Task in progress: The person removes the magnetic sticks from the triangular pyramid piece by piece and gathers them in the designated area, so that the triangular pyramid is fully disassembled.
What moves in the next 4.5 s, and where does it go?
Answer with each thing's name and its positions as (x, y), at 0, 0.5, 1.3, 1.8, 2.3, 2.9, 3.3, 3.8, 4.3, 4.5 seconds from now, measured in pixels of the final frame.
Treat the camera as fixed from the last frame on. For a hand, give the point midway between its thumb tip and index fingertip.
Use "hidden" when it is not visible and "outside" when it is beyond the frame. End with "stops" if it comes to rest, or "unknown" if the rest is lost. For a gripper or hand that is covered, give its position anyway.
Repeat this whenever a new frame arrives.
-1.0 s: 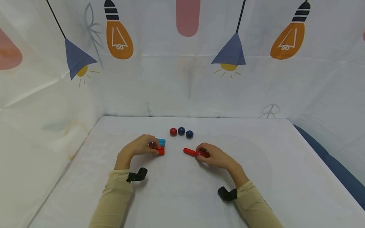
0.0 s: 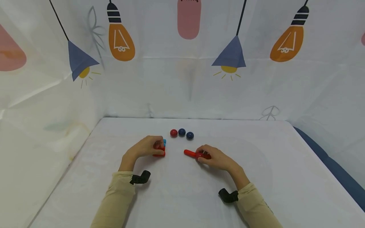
red magnetic stick: (190, 153) (191, 154) (189, 157) (189, 159) (189, 160) (186, 163) (183, 163) (177, 161) (170, 159) (168, 158)
left hand: (162, 152) (191, 158) (191, 161) (192, 163) (193, 164) (189, 166) (185, 167) (178, 164) (171, 163) (168, 162)

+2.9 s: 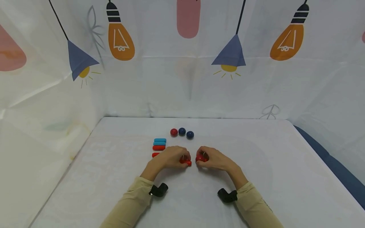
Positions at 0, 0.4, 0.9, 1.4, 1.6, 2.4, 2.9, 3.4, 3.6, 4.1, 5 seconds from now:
red magnetic stick: (186, 162) (183, 161) (177, 160) (171, 158) (168, 157) (160, 158) stops
red magnetic ball: (200, 158) (200, 157) (200, 157) (200, 157) (200, 158) (199, 158) (199, 159) (198, 160) (198, 160) (198, 158) (200, 144)
left hand: (189, 165) (185, 166) (179, 163) (171, 162) (168, 161) (160, 160) (160, 158) (168, 155) (183, 157) (203, 161) (203, 146)
right hand: (198, 162) (198, 162) (199, 162) (199, 162) (199, 162) (198, 162) (199, 162) (207, 167) stops

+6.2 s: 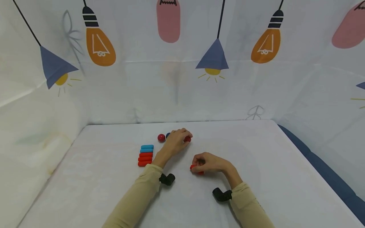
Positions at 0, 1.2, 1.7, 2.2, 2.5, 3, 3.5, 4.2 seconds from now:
red magnetic stick: (197, 170) (199, 166) (194, 154) (188, 154) (186, 154) (179, 155) (166, 153) (154, 157)
left hand: (191, 141) (186, 143) (182, 151) (183, 155) (183, 157) (176, 157) (163, 155) (150, 159)
right hand: (194, 172) (198, 165) (199, 156) (194, 157) (192, 158) (191, 160) stops

